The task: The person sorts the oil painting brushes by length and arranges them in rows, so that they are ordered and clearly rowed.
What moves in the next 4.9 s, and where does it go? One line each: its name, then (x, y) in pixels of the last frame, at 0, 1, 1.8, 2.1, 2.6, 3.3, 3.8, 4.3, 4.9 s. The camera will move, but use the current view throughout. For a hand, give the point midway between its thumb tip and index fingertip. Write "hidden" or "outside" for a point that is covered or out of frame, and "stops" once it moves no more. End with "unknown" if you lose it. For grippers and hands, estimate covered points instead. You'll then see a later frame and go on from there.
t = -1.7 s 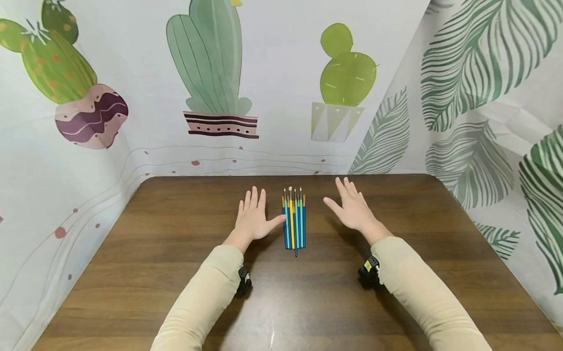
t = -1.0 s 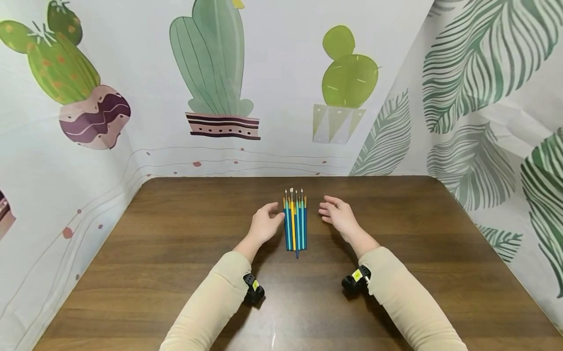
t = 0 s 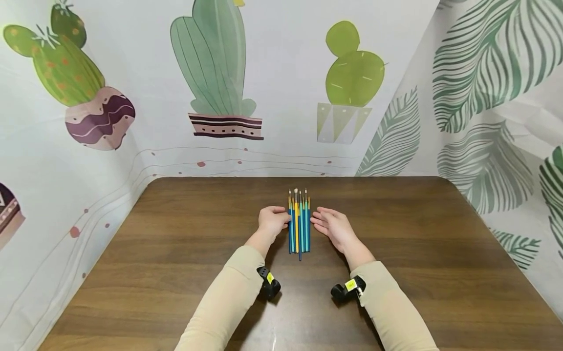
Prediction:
dark blue brush with gold ferrule: (289, 227) (290, 227) (286, 228) (286, 228) (286, 227) (281, 226) (269, 217) (249, 211) (232, 202)
left hand: (290, 213) (291, 214) (286, 215) (287, 216) (287, 215) (281, 212) (269, 205) (247, 199) (231, 191)
right hand: (321, 210) (321, 210) (315, 211) (311, 213) (306, 216) stops

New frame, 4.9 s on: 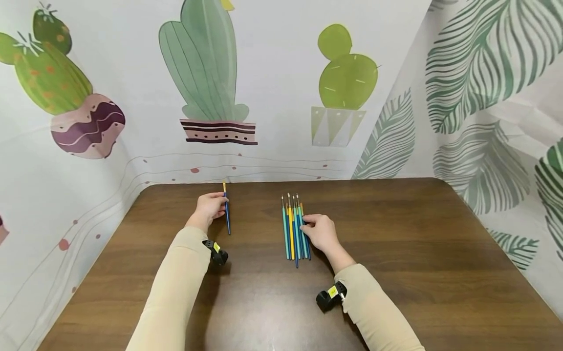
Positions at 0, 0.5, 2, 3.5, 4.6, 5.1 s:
left hand: (226, 197) (223, 196) (224, 194) (251, 204) (282, 225) (282, 214)

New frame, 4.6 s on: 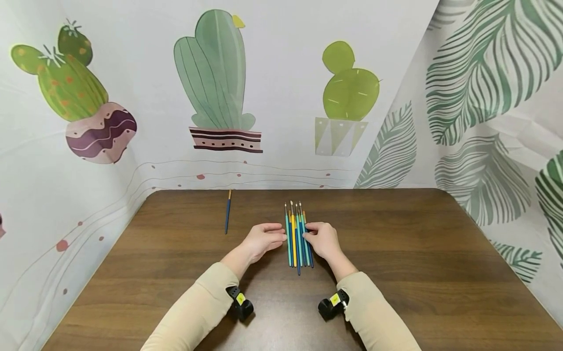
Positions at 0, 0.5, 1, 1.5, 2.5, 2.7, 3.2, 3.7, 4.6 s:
long mint green brush: (288, 235) (288, 235) (289, 235) (288, 234) (289, 236) (287, 235) (283, 236) (269, 238) (253, 247)
left hand: (285, 231) (285, 220) (287, 220) (289, 220) (287, 219) (285, 217) (281, 216) (267, 217) (253, 222)

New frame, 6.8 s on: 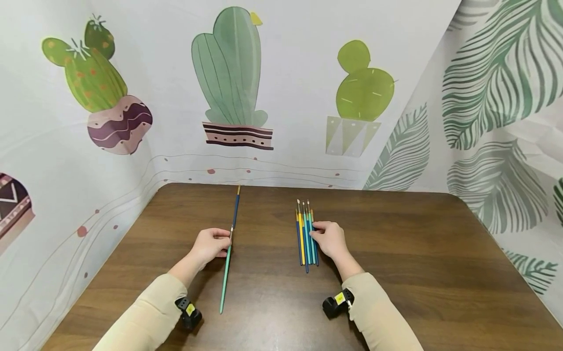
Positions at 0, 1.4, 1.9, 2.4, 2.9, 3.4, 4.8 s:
left hand: (230, 240) (231, 240) (231, 233) (242, 223) (261, 219) (278, 218) (297, 218)

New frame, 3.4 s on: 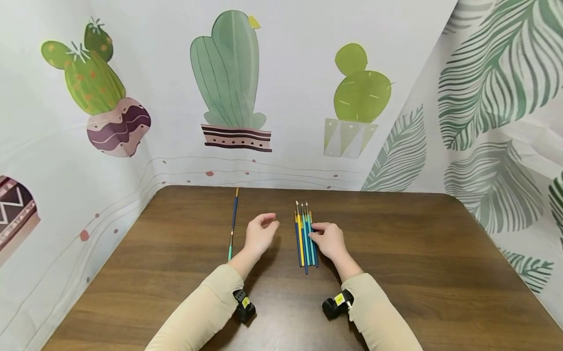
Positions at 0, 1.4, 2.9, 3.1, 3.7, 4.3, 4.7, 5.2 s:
thin dark blue brush with gold ferrule: (297, 239) (297, 239) (297, 241) (297, 241) (296, 239) (291, 237) (286, 235) (278, 232)
left hand: (277, 219) (296, 219) (300, 221) (300, 221) (297, 221) (292, 219) (288, 216) (278, 212)

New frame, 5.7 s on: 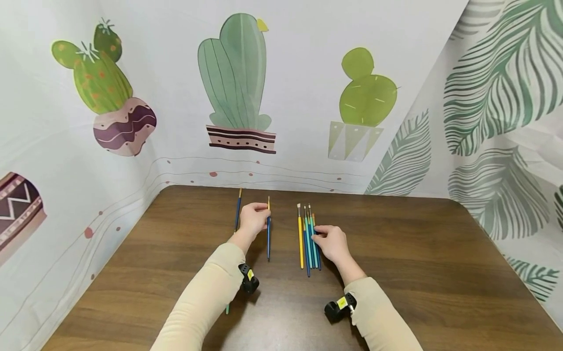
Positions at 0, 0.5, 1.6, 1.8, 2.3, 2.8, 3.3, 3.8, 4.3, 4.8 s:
long mint green brush: (228, 309) (228, 309) (228, 309) (228, 309) (228, 309) (228, 309) (228, 309) (229, 273) (236, 273) (245, 273)
thin dark blue brush with gold ferrule: (269, 229) (258, 225) (235, 214) (233, 212) (231, 211) (233, 210) (234, 210) (236, 210) (236, 211) (235, 220)
left hand: (270, 209) (259, 207) (235, 198) (233, 197) (233, 198) (234, 198) (235, 198) (235, 198) (237, 196) (243, 195)

